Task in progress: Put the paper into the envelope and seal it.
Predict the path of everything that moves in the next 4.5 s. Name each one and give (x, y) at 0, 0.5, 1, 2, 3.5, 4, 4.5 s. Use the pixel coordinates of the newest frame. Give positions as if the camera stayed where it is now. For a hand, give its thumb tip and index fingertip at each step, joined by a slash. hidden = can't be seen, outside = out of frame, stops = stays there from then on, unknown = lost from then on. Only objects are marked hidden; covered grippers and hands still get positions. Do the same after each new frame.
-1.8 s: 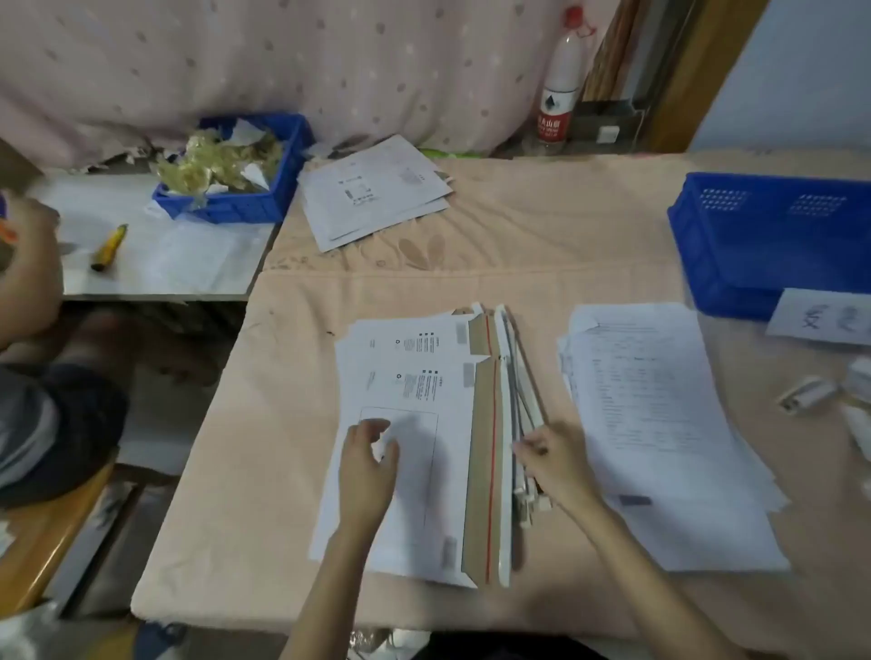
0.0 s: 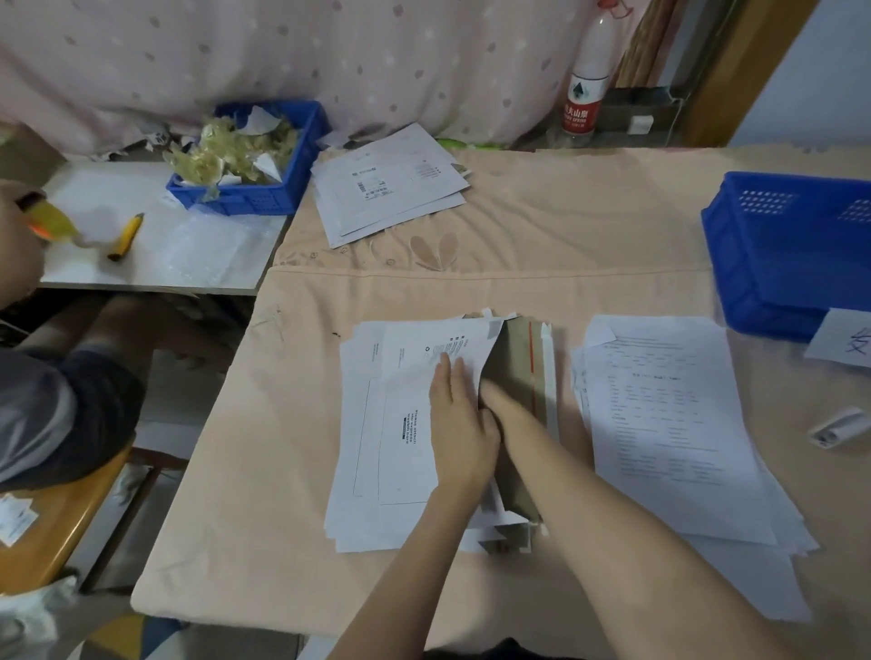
white cardboard envelope: (449, 425) (454, 416) (465, 430) (594, 433) (534, 409) (556, 410) (572, 413)
printed paper sheet: (674, 425) (674, 425) (674, 425) (674, 425) (701, 398) (667, 412) (652, 393)
left hand: (473, 412)/(456, 358) (483, 409)/(493, 357) (470, 403)/(492, 367) (606, 397)/(607, 361) (560, 385)/(566, 356) (580, 385)/(584, 351) (594, 387)/(599, 348)

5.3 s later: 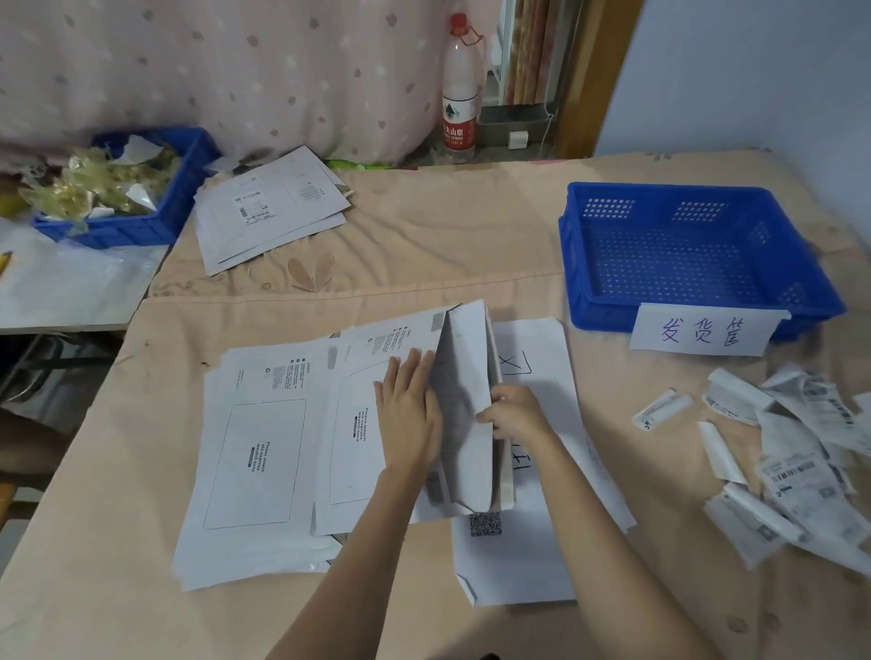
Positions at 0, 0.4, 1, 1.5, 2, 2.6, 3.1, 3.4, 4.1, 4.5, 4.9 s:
white cardboard envelope: (406, 419) (409, 417) (417, 417) (425, 422) (427, 399) (465, 386) (473, 434) (475, 436) stops
left hand: (419, 389)/(427, 350) (424, 386)/(431, 347) (429, 384)/(436, 347) (476, 384)/(471, 362) (433, 319)/(400, 256) (416, 326)/(384, 335) (399, 402)/(359, 381) (425, 391)/(415, 359) (423, 383)/(422, 374) (426, 380)/(413, 376) (428, 388)/(416, 374)
right hand: (481, 421)/(478, 411) (464, 426)/(459, 408) (462, 409)/(457, 407) (480, 380)/(493, 388) (482, 374)/(495, 339) (558, 360)/(558, 392) (556, 387)/(563, 353) (513, 403)/(528, 364) (505, 398)/(524, 373) (507, 385)/(525, 386) (512, 385)/(533, 377)

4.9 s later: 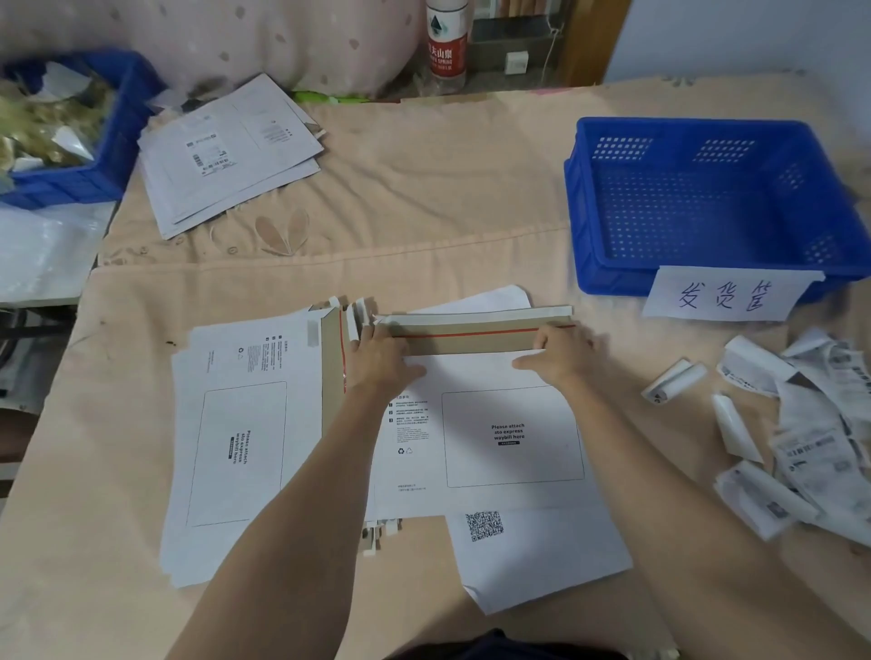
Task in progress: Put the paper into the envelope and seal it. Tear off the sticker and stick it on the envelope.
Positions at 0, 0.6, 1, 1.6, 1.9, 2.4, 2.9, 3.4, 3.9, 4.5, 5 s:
white cardboard envelope: (479, 416) (480, 417) (489, 428) (486, 426) (488, 426) (484, 430) (474, 431) (491, 436) (505, 440) stops
shipping label sticker: (674, 382) (674, 382) (674, 382) (674, 382) (674, 382) (674, 382) (674, 382) (674, 382) (680, 384) (680, 368) (671, 357)
left hand: (421, 365)/(408, 350) (427, 403)/(381, 373) (417, 406)/(397, 372) (402, 401)/(386, 360) (405, 412)/(393, 365) (451, 372)/(451, 334) (531, 394)/(539, 358) (539, 376)/(535, 353) (675, 392)/(654, 374) (663, 380)/(670, 379) (669, 375)/(676, 374)
right hand: (514, 360)/(536, 351) (456, 342)/(437, 300) (431, 397)/(420, 364) (417, 415)/(405, 364) (412, 404)/(404, 369) (526, 370)/(527, 337) (549, 382)/(547, 366) (590, 372)/(589, 336) (682, 397)/(677, 394) (677, 369)/(668, 378) (667, 363)/(658, 368)

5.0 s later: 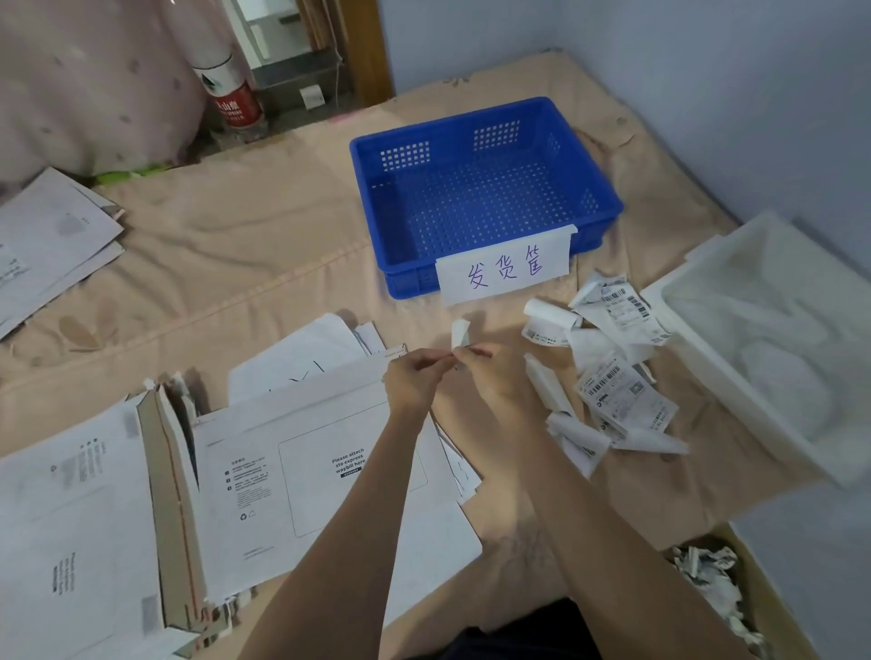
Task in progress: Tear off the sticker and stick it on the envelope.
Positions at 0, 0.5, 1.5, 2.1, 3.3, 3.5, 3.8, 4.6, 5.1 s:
left hand: (456, 359)/(458, 357) (445, 356)/(452, 359) (441, 352)/(445, 358) (441, 352)/(445, 358) (431, 339)/(435, 346) (440, 345)/(443, 353) (448, 326)/(444, 339) (441, 333)/(441, 343) (438, 335)/(438, 343)

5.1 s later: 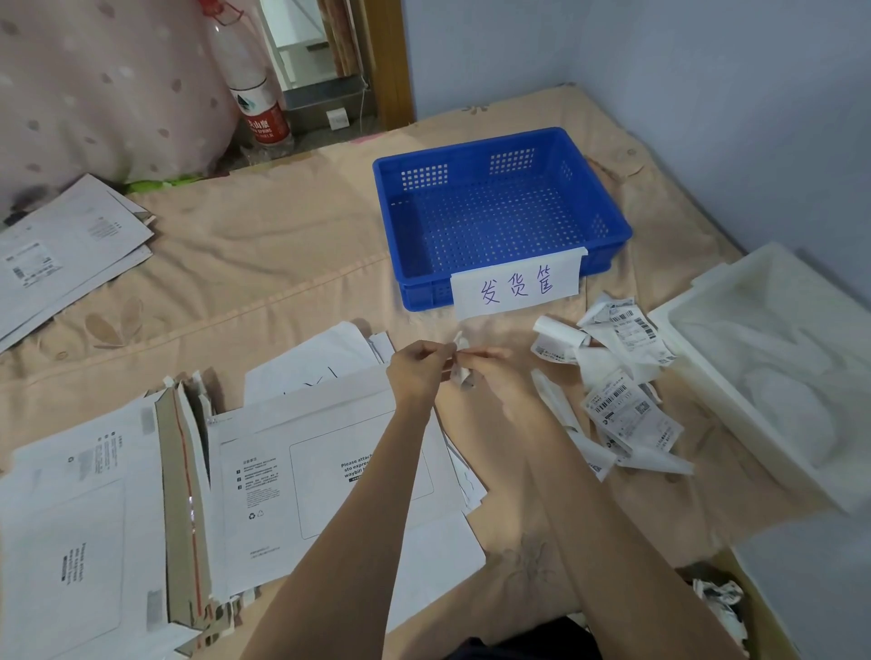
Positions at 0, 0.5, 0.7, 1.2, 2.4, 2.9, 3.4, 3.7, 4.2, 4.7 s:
shipping label sticker: (460, 359) (468, 357) (470, 360) (463, 356) (462, 359) (469, 349) (536, 338) (521, 342) (505, 337) (481, 348)
translucent sticker backing paper: hidden hidden hidden hidden (451, 363) (426, 353) (368, 364) (435, 367) (402, 378) (402, 378)
left hand: (451, 346)/(451, 354) (471, 348)/(461, 350) (457, 352)/(461, 353) (442, 355)/(444, 359) (442, 346)/(445, 352) (412, 358)/(413, 364) (355, 374)/(353, 373) (451, 348)/(437, 347) (501, 357)/(500, 343) (460, 341)/(472, 348)
right hand: (458, 355)/(455, 356) (468, 350)/(465, 350) (469, 349)/(468, 353) (472, 351)/(470, 352) (465, 348)/(462, 355) (489, 348)/(481, 353) (567, 349)/(548, 352) (540, 340)/(537, 342) (513, 328)/(500, 341) (486, 354)/(482, 357)

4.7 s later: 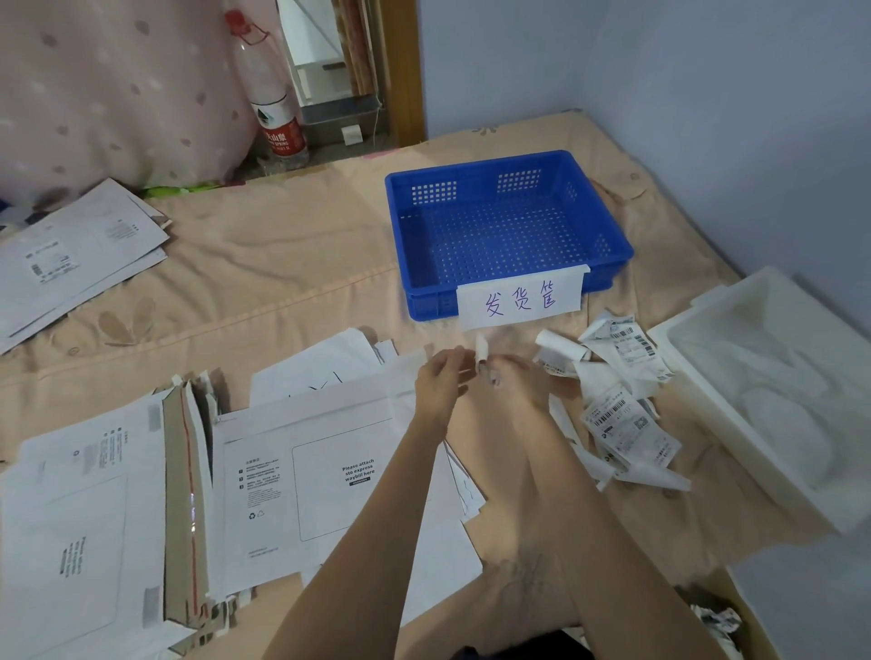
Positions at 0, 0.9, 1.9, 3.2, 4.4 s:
shipping label sticker: (485, 358) (392, 405) (354, 453) (359, 454) (356, 466)
left hand: (464, 350)/(475, 358) (367, 382)/(385, 407) (327, 436)/(326, 437) (337, 439)/(336, 435) (361, 498)/(358, 505)
right hand: (489, 364)/(485, 366) (399, 421)/(400, 406) (350, 475)/(360, 430) (358, 479)/(373, 437) (376, 498)/(384, 511)

